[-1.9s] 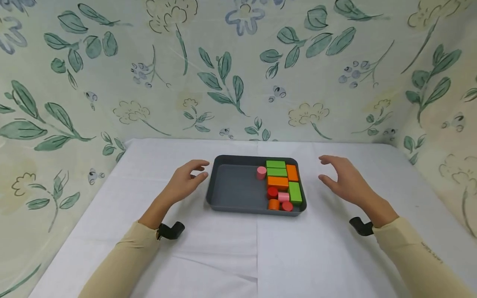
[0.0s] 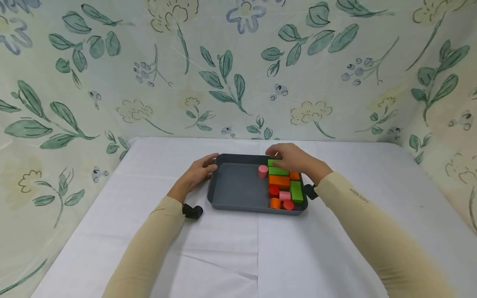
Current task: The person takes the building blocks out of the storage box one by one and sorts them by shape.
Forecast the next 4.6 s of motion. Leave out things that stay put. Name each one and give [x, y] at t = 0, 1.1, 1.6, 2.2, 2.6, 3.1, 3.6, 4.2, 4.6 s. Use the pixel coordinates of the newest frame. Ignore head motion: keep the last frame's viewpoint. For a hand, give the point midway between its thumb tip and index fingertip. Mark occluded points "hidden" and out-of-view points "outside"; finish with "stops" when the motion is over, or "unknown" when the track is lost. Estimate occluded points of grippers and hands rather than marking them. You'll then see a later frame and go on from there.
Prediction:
pink cylinder block: [262, 171] [263, 166] [290, 150] [313, 160] [309, 165] stops
right hand: [274, 160] [265, 166] [291, 151] [313, 160] [310, 164] [307, 166] [308, 167] [309, 164] [313, 161]

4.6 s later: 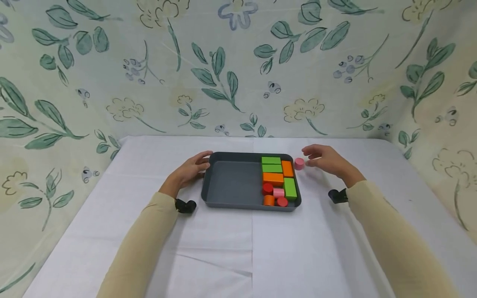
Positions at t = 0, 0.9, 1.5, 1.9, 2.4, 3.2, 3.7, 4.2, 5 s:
red cylinder block: [268, 189] [268, 189] [268, 189] [268, 189] [268, 189] [269, 177] [293, 158] [316, 150] [319, 157]
right hand: [306, 158] [289, 165] [269, 187] [268, 188] [269, 190] [272, 178] [295, 157] [318, 148] [321, 156]

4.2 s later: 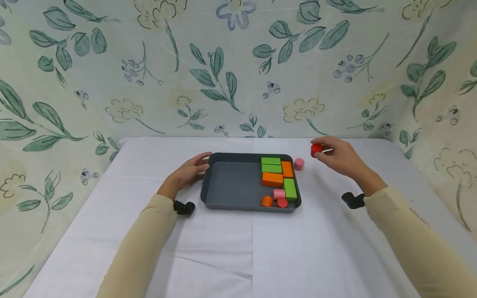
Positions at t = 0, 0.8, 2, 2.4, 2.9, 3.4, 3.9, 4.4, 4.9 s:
red cylinder block: [316, 151] [319, 157] [310, 163] stops
right hand: [318, 149] [321, 156] [313, 161] [312, 164] [312, 164] [314, 161] [315, 150] [293, 166] [280, 186]

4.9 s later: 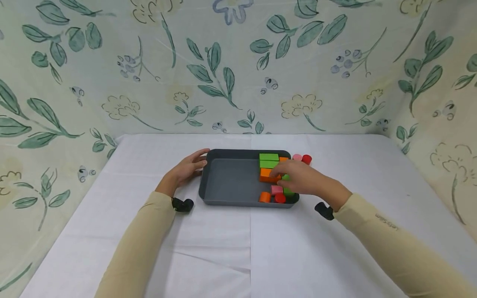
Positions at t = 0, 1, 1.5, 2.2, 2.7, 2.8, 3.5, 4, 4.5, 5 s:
pink cylinder block: [277, 190] [273, 187] [279, 180] [319, 168] [330, 161] [329, 161] [323, 158] [318, 162] stops
right hand: [278, 182] [273, 189] [281, 183] [322, 168] [331, 161] [330, 161] [326, 158] [321, 161] stops

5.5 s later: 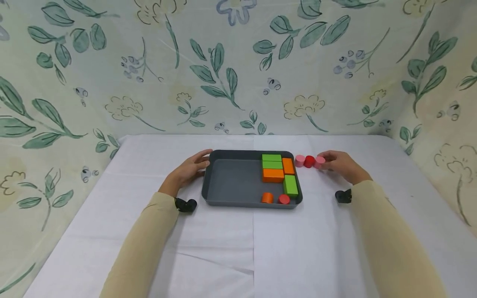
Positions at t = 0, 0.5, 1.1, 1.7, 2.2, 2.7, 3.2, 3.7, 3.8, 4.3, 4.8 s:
orange cylinder block: [268, 198] [268, 198] [268, 198] [268, 198] [268, 198] [263, 197] [261, 195] [264, 188] [268, 184] [301, 176] [333, 172]
right hand: [321, 162] [329, 146] [311, 141] [276, 180] [268, 195] [267, 201] [263, 198] [267, 190] [269, 187] [303, 179] [334, 175]

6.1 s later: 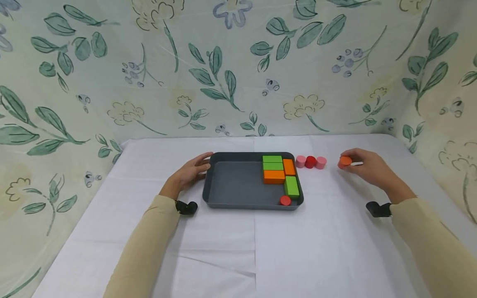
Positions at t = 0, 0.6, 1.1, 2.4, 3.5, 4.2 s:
orange cylinder block: [344, 162] [336, 162] [333, 163] stops
right hand: [346, 162] [339, 161] [336, 162] [344, 147] [293, 185] [286, 202]

